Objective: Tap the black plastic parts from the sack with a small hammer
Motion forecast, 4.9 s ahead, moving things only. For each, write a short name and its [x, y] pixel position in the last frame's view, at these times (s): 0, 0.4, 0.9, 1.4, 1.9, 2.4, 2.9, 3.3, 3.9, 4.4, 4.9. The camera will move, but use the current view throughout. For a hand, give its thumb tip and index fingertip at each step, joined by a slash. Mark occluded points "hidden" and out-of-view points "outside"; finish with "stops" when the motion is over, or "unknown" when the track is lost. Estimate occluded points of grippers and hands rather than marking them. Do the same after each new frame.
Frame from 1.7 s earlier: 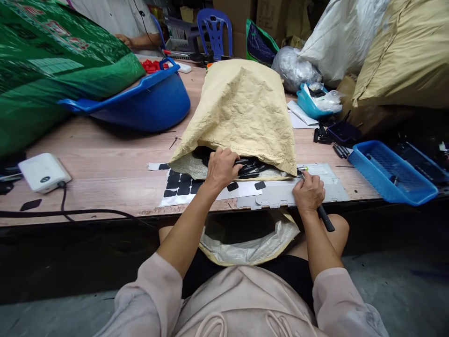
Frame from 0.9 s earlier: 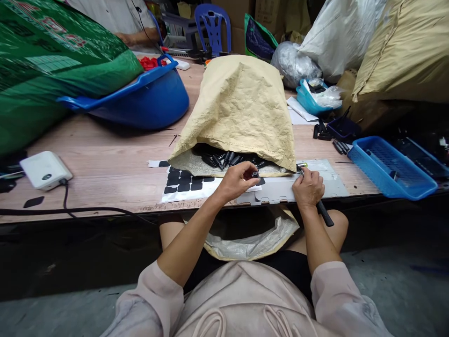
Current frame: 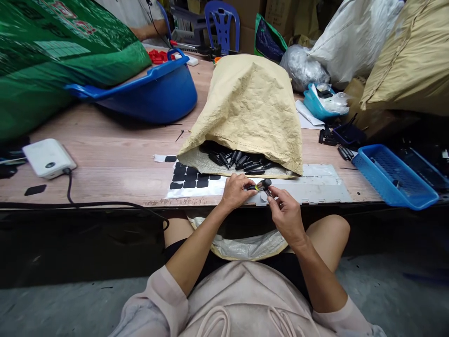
small hammer with black handle: [274, 198] [273, 196] [308, 186] [315, 201] [315, 202] [314, 202] [283, 193] [271, 191] [272, 193] [304, 199] [302, 199]
black plastic part: [253, 188] [256, 188] [256, 188] [261, 226] hidden hidden hidden hidden hidden hidden hidden
black plastic part: hidden hidden hidden hidden [242, 169] [249, 180] [254, 185] [253, 184] [254, 185] [259, 189] [251, 215]
left hand: [256, 191]/[256, 186] [256, 191]/[256, 187] [257, 192]/[255, 187] [260, 225]/[259, 222] [248, 175]/[245, 174] [247, 180]/[246, 177] [252, 188]/[251, 184] [252, 187]/[254, 182] [252, 186]/[254, 182] [257, 196]/[256, 193] [250, 229]/[257, 218]
right hand: [273, 196]/[268, 186] [270, 194]/[264, 184] [303, 183]/[301, 171] [306, 183]/[304, 173] [306, 183]/[304, 173] [306, 183]/[304, 173] [280, 190]/[278, 181] [267, 190]/[262, 181] [272, 189]/[266, 181] [292, 182]/[288, 173] [291, 182]/[287, 173]

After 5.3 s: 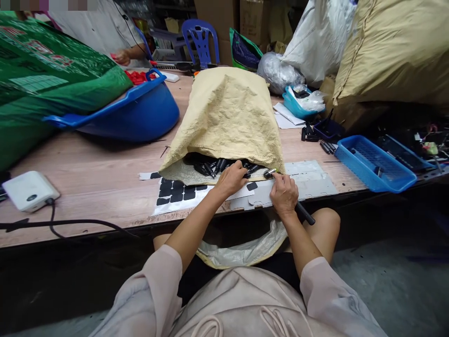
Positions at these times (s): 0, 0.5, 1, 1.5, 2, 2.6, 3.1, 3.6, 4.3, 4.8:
small hammer with black handle: [290, 198] [291, 197] [283, 186] [249, 199] [268, 191] [291, 194] [290, 193] [290, 193] [288, 193] [252, 194]
black plastic part: [246, 174] [247, 177] [241, 191] [236, 191] [244, 190] [256, 227] hidden hidden hidden hidden
black plastic part: hidden hidden hidden hidden hidden hidden hidden [237, 172] [240, 188] [238, 188]
left hand: [246, 179]/[248, 175] [246, 181]/[249, 174] [240, 193]/[240, 188] [242, 193]/[242, 189] [243, 194]/[242, 189] [252, 228]/[253, 221] [249, 235]/[253, 227] [236, 175]/[237, 171] [238, 191]/[239, 186] [239, 191]/[241, 187]
right hand: [277, 182]/[273, 173] [277, 181]/[273, 173] [279, 183]/[275, 173] [249, 196]/[242, 188] [264, 189]/[258, 181] [273, 180]/[270, 174] [273, 181]/[270, 174] [272, 181]/[269, 175] [275, 180]/[270, 173] [248, 192]/[241, 184]

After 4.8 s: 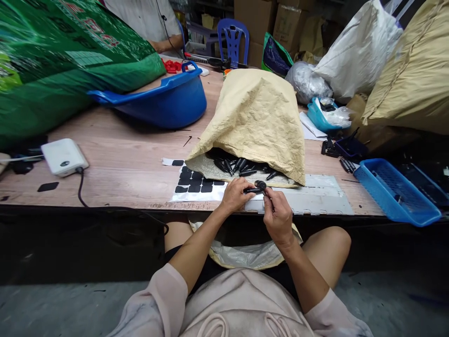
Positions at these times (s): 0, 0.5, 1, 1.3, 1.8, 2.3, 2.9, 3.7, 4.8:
small hammer with black handle: [269, 199] [273, 200] [305, 205] [305, 204] [304, 204] [305, 205] [271, 199] [281, 198] [305, 202]
black plastic part: [252, 190] [254, 191] [258, 194] [257, 228] hidden hidden hidden hidden hidden
black plastic part: hidden hidden hidden hidden [245, 172] [258, 192] [254, 192] [255, 191] hidden
left hand: [252, 193]/[254, 190] [252, 193]/[254, 189] [257, 199]/[256, 195] [256, 232]/[257, 227] [245, 176]/[245, 173] [254, 193]/[253, 190] [254, 195]/[257, 190] [254, 195]/[255, 191] [259, 211]/[258, 207]
right hand: [265, 197]/[259, 188] [272, 196]/[266, 188] [291, 189]/[286, 182] [289, 189]/[286, 181] [289, 188]/[286, 182] [288, 188]/[286, 182] [270, 196]/[263, 187] [278, 194]/[273, 185] [288, 186]/[286, 180]

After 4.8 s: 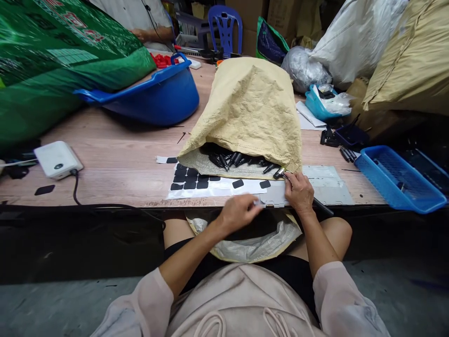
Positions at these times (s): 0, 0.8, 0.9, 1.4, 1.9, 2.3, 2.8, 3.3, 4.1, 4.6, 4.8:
small hammer with black handle: [304, 194] [304, 194] [302, 198] [265, 194] [274, 193] [304, 192] [304, 192] [304, 192] [304, 192] [271, 191] [261, 197]
black plastic part: hidden hidden hidden hidden hidden hidden hidden [217, 164] [251, 185] [252, 185] [246, 186]
left hand: [257, 205]/[257, 201] [250, 189]/[251, 185] [250, 189]/[251, 185] [250, 189]/[251, 185] [251, 190]/[251, 185] [252, 189]/[252, 185] [251, 230]/[252, 223] [211, 165]/[218, 162] [250, 189]/[249, 184] stops
right hand: [286, 179]/[284, 173] [288, 179]/[284, 173] [287, 179]/[283, 172] [261, 190]/[254, 181] [271, 188]/[265, 179] [286, 179]/[282, 174] [285, 180]/[281, 175] [284, 180]/[281, 176] [286, 179]/[282, 175] [263, 189]/[258, 181] [261, 191]/[254, 185]

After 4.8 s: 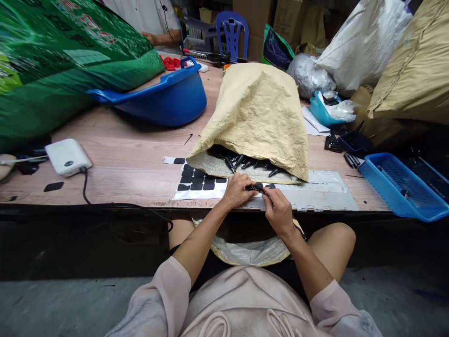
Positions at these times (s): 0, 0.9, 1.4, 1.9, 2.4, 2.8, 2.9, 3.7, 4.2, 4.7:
small hammer with black handle: [268, 199] [309, 198] stops
black plastic part: hidden hidden hidden [273, 173] [263, 178] [256, 186] [257, 185] [259, 177] [260, 179] [261, 181]
left hand: [257, 191]/[257, 187] [257, 189]/[256, 185] [259, 231]/[260, 226] [274, 178]/[271, 175] [258, 182]/[258, 181] [253, 189]/[253, 185] [256, 189]/[256, 183] [262, 177]/[260, 179] [262, 180]/[260, 177] [264, 184]/[258, 175]
right hand: [268, 194]/[261, 187] [292, 184]/[287, 180] stops

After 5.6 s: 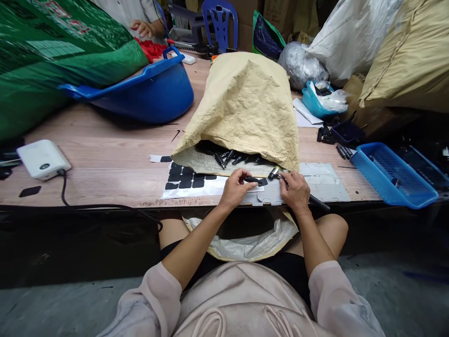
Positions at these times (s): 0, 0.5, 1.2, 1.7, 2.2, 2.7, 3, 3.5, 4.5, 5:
small hammer with black handle: [301, 190] [301, 191] [276, 190] [272, 189] [271, 187] [273, 187] [274, 188] [274, 190] [289, 199] [290, 199]
left hand: [255, 184]/[250, 178] [243, 186]/[245, 180] [251, 187]/[252, 183] stops
right hand: [282, 179]/[279, 174] [282, 179]/[279, 174] [271, 184]/[266, 176] [266, 184]/[260, 177] [265, 185]/[258, 175] [268, 184]/[260, 176] [270, 184]/[263, 177] [271, 184]/[265, 178] [284, 179]/[281, 175] [283, 178]/[281, 176]

